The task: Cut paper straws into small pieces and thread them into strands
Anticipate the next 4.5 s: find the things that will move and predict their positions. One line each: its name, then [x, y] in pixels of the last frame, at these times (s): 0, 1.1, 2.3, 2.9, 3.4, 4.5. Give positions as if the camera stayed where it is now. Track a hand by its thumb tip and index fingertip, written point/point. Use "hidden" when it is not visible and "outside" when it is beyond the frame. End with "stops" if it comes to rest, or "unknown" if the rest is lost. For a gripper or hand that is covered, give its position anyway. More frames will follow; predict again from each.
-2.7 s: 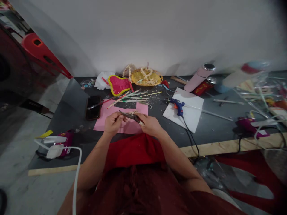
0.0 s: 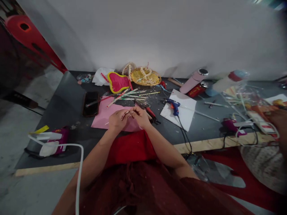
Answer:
red-handled cutting pliers: [148, 112] [145, 107] [139, 104] [130, 109] stops
patterned paper straw: [117, 118] [123, 114] [115, 110] [112, 107] [113, 109] [114, 110]
left hand: [129, 114]/[129, 113] [127, 113]/[127, 113] [119, 108]/[120, 107] [118, 107]/[118, 107] [119, 107]/[119, 109] [120, 108]/[120, 111]
right hand: [130, 111]/[130, 112] [142, 110]/[144, 108] [137, 115]/[137, 113] [135, 118]/[131, 113] [135, 117]/[131, 112] [135, 117]/[130, 106]

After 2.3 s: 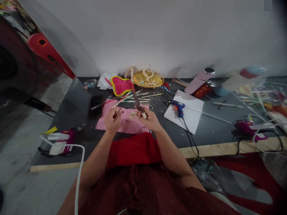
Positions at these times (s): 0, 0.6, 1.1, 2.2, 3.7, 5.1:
red-handled cutting pliers: [139, 106] [132, 111] [132, 111] [132, 113] [147, 108] [147, 107]
patterned paper straw: [117, 112] [114, 110] [115, 111] [116, 112] [114, 121] [123, 119]
left hand: [121, 110]/[122, 110] [120, 109]/[120, 110] [121, 110]/[121, 112] [121, 111]/[122, 113] [128, 116]/[130, 113] [127, 114]/[129, 112]
right hand: [138, 118]/[138, 116] [137, 120]/[133, 115] [136, 119]/[133, 114] [137, 119]/[132, 109] [146, 113]/[149, 105] [141, 117]/[139, 115]

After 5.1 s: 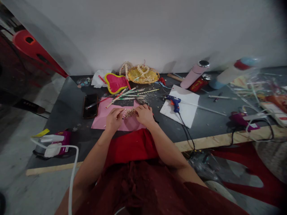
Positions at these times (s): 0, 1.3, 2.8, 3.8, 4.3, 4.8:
patterned paper straw: [118, 116] [119, 116] [124, 114] stops
right hand: [137, 114]/[135, 112] [140, 112]/[137, 112] [129, 113]/[127, 114] stops

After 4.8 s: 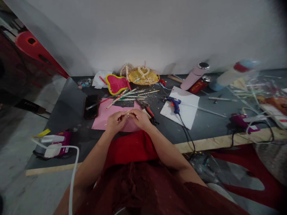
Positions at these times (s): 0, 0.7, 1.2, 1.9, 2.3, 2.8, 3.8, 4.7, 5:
red-handled cutting pliers: [148, 110] [148, 110] [142, 103] [150, 99] [148, 102] [146, 104] [142, 102] [141, 102] [128, 110]
patterned paper straw: [125, 115] [125, 114] [121, 115] [120, 114] [116, 113] [125, 117] [125, 118] [113, 112] [108, 109]
left hand: [127, 116]/[127, 115] [127, 116]/[128, 115] [125, 115]/[125, 114] [123, 113]/[124, 112] [120, 111]/[121, 109] [129, 117]/[131, 116] [128, 118]/[130, 117] [118, 109]/[119, 108] [112, 106]/[113, 105]
right hand: [130, 115]/[128, 115] [130, 115]/[128, 115] [142, 108]/[140, 106] [148, 101]/[148, 102] [144, 104]/[148, 104] [145, 103]/[148, 101] [141, 107]/[143, 104] [139, 111]/[136, 104] [136, 119]/[129, 111]

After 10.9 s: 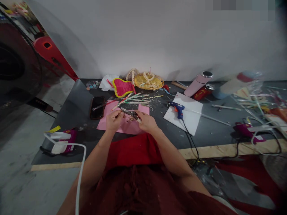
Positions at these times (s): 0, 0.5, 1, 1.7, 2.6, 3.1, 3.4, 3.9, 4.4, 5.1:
red-handled cutting pliers: [134, 115] [135, 114] [134, 114] [135, 113] [135, 114] [135, 113] [135, 114] [135, 115] [142, 109] [145, 107]
patterned paper straw: [118, 115] [120, 115] [119, 116] [120, 115] [120, 116] [120, 116] [119, 116] [120, 116] [124, 118] hidden
left hand: [123, 113]/[125, 116] [123, 114]/[126, 118] [125, 114]/[125, 120] [125, 113]/[126, 113] [125, 114]/[127, 116] [125, 115]/[128, 118] [124, 114]/[127, 117] [124, 114]/[127, 117] [128, 116]/[129, 116] [120, 110]/[121, 110]
right hand: [139, 120]/[135, 111] [140, 120]/[136, 108] [140, 121]/[135, 109] [141, 119]/[137, 107] [140, 120]/[135, 111] [140, 119]/[136, 107] [140, 119]/[136, 110] [138, 122]/[134, 113] [140, 115]/[144, 104] [148, 111]/[148, 105]

